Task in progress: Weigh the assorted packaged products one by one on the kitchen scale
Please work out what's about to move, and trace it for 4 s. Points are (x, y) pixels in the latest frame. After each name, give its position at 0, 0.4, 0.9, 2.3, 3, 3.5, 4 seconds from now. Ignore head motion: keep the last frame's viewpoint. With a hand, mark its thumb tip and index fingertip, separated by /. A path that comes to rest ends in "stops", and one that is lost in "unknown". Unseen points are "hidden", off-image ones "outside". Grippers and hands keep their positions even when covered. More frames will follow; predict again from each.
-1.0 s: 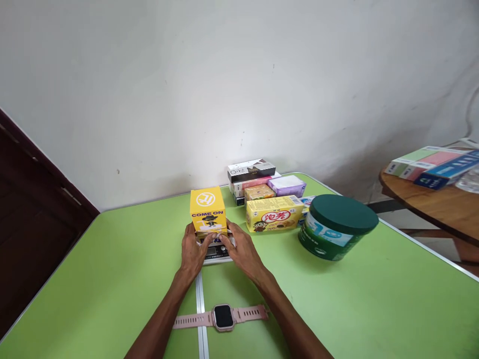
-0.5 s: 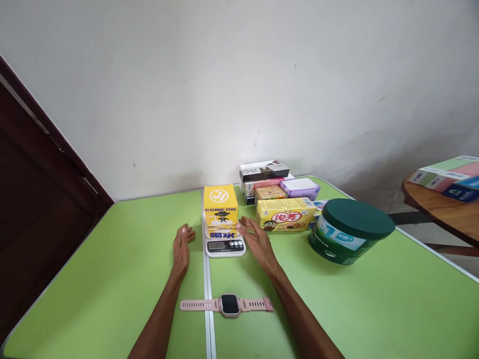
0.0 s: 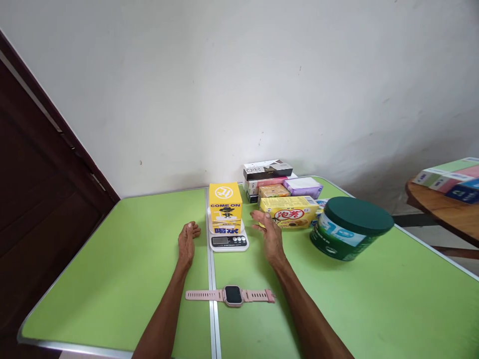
yellow COME ON carton: (225, 206) (225, 206) (225, 206) (319, 232) (318, 235) stops
flat yellow snack box: (288, 212) (288, 212) (288, 212) (288, 212) (282, 208) (244, 196) (224, 211)
left hand: (189, 223)/(196, 224) (192, 223)/(197, 225) (198, 225)/(201, 226) (321, 272)/(291, 232) (274, 218)/(270, 203) (234, 202)/(226, 194) (214, 217)/(204, 200)
right hand: (267, 213)/(252, 213) (264, 213)/(250, 214) (258, 217)/(249, 216) (329, 256)/(325, 251) (257, 238)/(270, 227) (258, 238)/(269, 226) (258, 234)/(265, 226)

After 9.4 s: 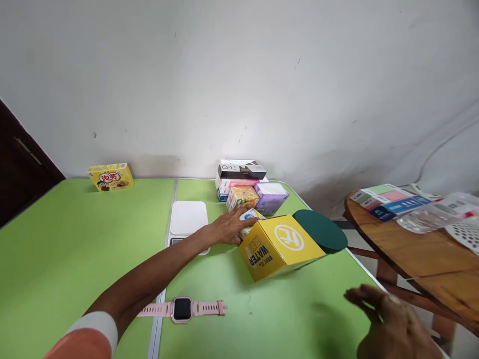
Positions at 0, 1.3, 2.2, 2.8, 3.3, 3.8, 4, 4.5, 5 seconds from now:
white and yellow soap pack: (251, 219) (254, 226) (225, 205) (192, 214) (190, 214) (191, 215) (191, 215) (191, 214) (146, 192)
left hand: (241, 243)/(260, 220) (253, 241)/(257, 213) (211, 221)/(213, 202) (177, 230)/(182, 213) (177, 233)/(174, 202) (152, 227)/(149, 219) (165, 231)/(157, 211) (182, 230)/(180, 212) (141, 203)/(141, 188)

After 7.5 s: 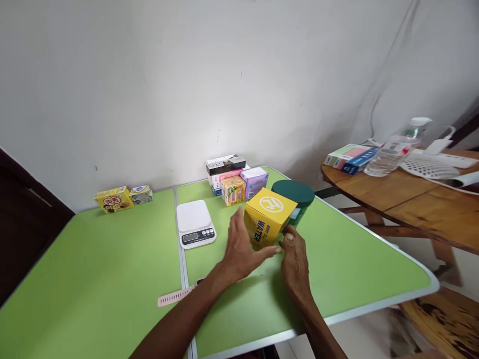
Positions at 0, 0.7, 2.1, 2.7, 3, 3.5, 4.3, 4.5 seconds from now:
yellow COME ON carton: (267, 217) (218, 206) (194, 203) (174, 205) (113, 223) (93, 218) (100, 208) (100, 208)
left hand: (278, 251)/(241, 208) (223, 224)/(205, 196) (175, 224)/(160, 211) (176, 219)/(165, 197) (118, 229)/(106, 220) (110, 226)/(91, 224) (118, 222)/(90, 226) (134, 234)/(120, 233)
right hand: (291, 238)/(286, 225) (232, 222)/(230, 213) (224, 209)/(222, 206) (182, 217)/(183, 205) (137, 245)/(135, 226) (111, 245)/(114, 227) (154, 245)/(156, 226) (237, 226)/(235, 218)

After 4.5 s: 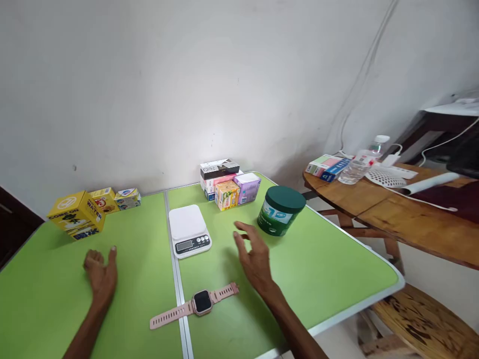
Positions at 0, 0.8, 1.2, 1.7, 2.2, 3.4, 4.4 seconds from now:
green round tub: (281, 210) (276, 209) (229, 206) (185, 207) (186, 208) (148, 206) (107, 204)
left hand: (120, 246)/(102, 245) (297, 226)/(269, 195) (244, 223)/(220, 197) (194, 216)/(179, 201) (157, 224)/(153, 217) (164, 219)/(138, 208) unknown
right hand: (236, 234)/(233, 225) (305, 210)/(280, 207) (251, 207)/(232, 203) (200, 204)/(190, 210) (212, 209)/(205, 209) (162, 225)/(163, 207) (117, 221)/(123, 211)

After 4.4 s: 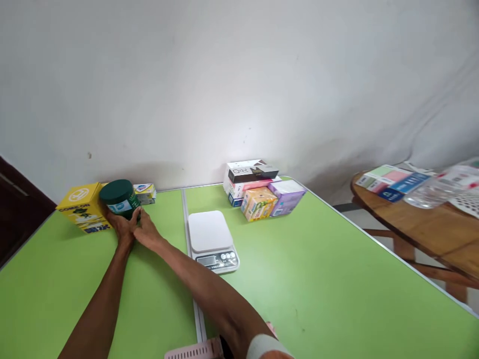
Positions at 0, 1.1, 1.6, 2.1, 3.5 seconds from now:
orange tissue pack: (259, 203) (261, 203) (262, 207) (221, 229) (212, 227)
right hand: (130, 219)/(136, 208) (265, 218)/(272, 204) (280, 219)/(272, 207) (243, 246)/(233, 226) (244, 239)/(239, 226)

